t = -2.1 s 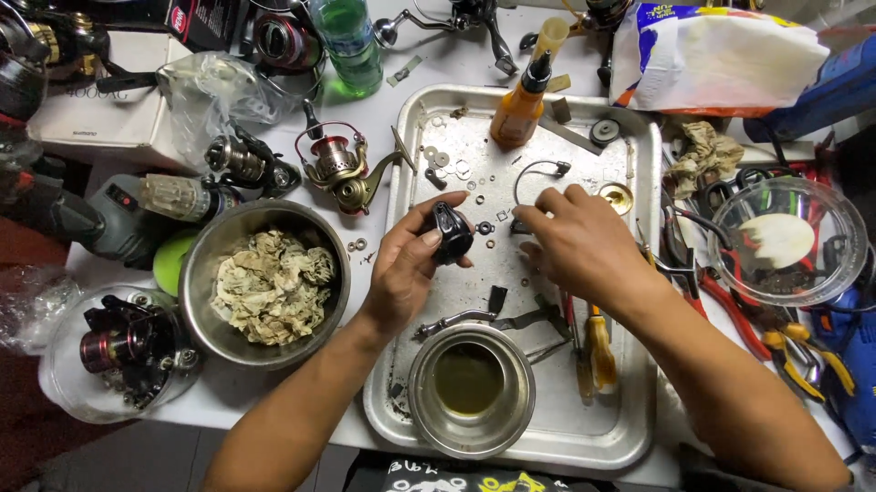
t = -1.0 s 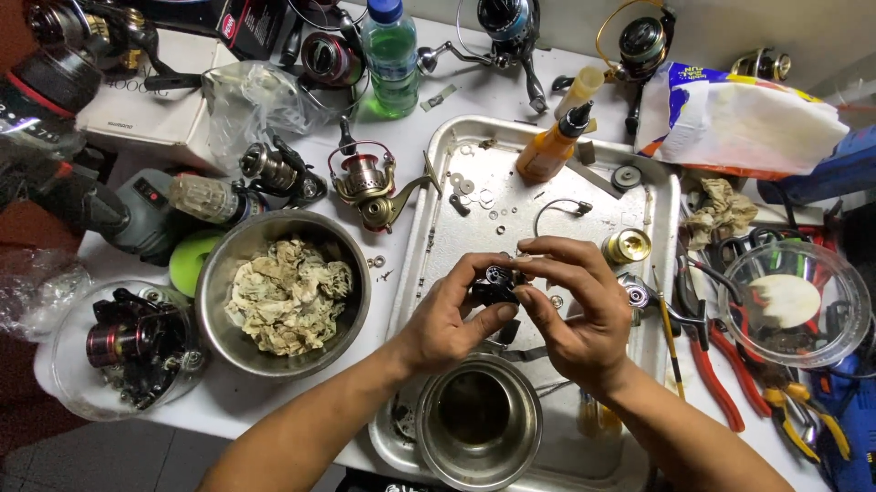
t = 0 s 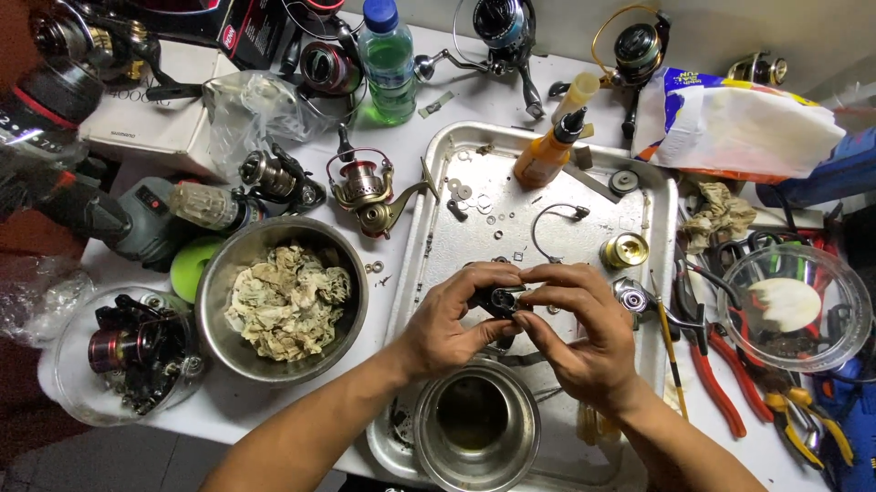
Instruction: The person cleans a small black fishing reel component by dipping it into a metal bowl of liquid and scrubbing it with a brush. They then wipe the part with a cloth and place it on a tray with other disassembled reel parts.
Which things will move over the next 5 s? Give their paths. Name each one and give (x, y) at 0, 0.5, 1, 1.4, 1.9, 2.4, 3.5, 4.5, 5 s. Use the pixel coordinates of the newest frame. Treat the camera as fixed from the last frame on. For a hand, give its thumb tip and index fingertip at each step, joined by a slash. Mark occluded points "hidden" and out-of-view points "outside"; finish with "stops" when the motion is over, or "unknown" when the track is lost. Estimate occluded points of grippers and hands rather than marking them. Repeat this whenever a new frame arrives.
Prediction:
black fishing reel body: (498, 299) (500, 296) (428, 252) (416, 248) (458, 274) (466, 285) (481, 291) stops
small reel side cover: (535, 278) (554, 273) (571, 267) (572, 210) hidden hidden hidden hidden hidden
left hand: (513, 329)/(517, 282) (512, 323)/(516, 279) (438, 274)/(441, 228) (429, 271)/(426, 225) (463, 299)/(476, 254) (480, 308)/(486, 262) (498, 310)/(495, 265) (499, 316)/(507, 274) (507, 318)/(508, 275)
right hand: (520, 317)/(525, 298) (523, 319)/(532, 292) (579, 247)/(558, 244) (551, 212)/(553, 200) (549, 201)/(548, 206) (496, 294)/(494, 286) (516, 285)/(503, 266) (521, 317)/(510, 282) (512, 307)/(516, 285)

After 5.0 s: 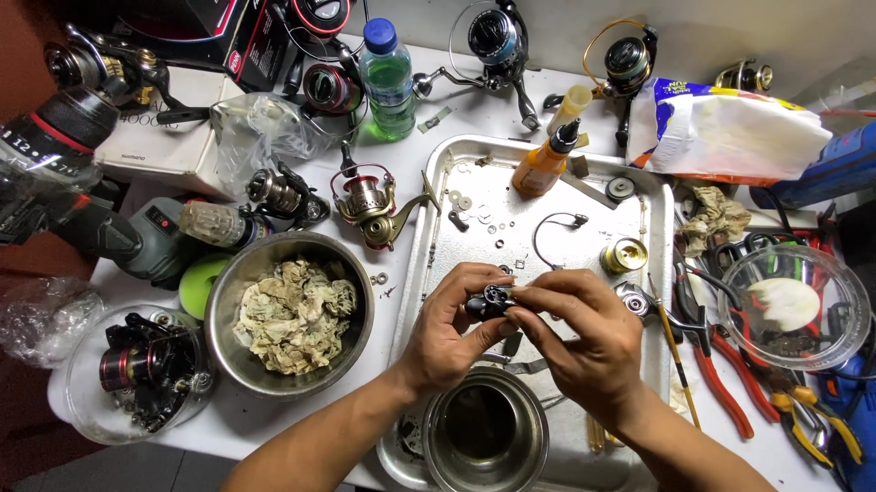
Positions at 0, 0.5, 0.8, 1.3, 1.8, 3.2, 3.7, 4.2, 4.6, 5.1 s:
black fishing reel body: (490, 302) (498, 301) (503, 312) (510, 320) (508, 317) (508, 334) (503, 330) (459, 281) (428, 262) (426, 267)
left hand: (511, 324)/(511, 282) (507, 325)/(520, 285) (519, 349)/(530, 304) (507, 344)/(522, 340) (504, 338)/(513, 339) (525, 362)/(526, 344) (519, 356)/(522, 343) (478, 295)/(485, 285) (448, 273)/(456, 259) (447, 278)/(456, 265)
right hand: (515, 312)/(519, 291) (521, 325)/(515, 296) (520, 321)/(534, 285) (527, 347)/(536, 308) (523, 337)/(524, 315) (518, 334)/(509, 288) (547, 323)/(538, 287) (613, 306)/(624, 266) (670, 315)/(645, 272) (683, 321)/(669, 293)

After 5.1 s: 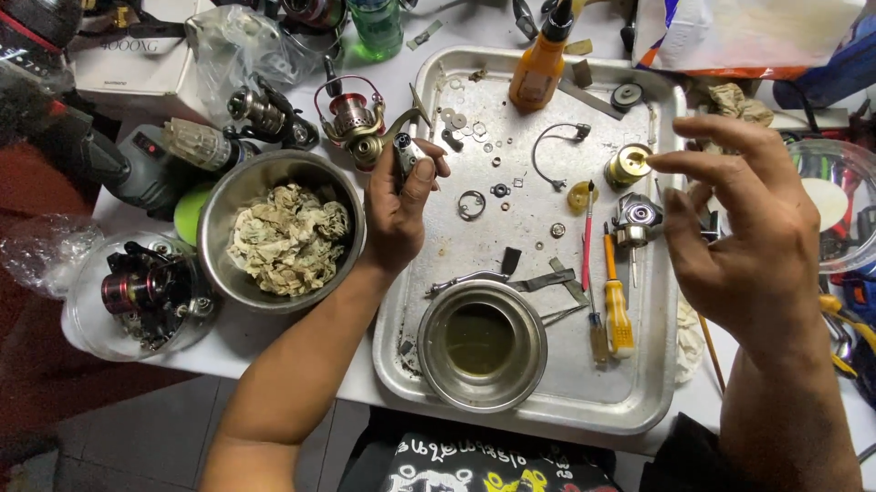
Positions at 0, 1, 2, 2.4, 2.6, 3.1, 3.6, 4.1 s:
black fishing reel body: (404, 157) (429, 173) (158, 411) (301, 360) (345, 335) (474, 224) (432, 222) (435, 223)
small steel bowl of liquid: (482, 344) (482, 344) (269, 213) (278, 204) stops
left hand: (426, 165)/(438, 157) (450, 184)/(457, 171) (182, 439)/(224, 373) (324, 376)/(337, 342) (369, 356)/(382, 321) (495, 249)/(494, 226) (455, 237)/(458, 221) (460, 241)/(463, 226)
right hand: (681, 190)/(665, 158) (527, 297)/(526, 276) (338, 172)/(341, 186) (313, 176)/(317, 151) (327, 178)/(346, 135) (639, 232)/(613, 197) (788, 255)/(791, 193) (851, 214)/(854, 215)

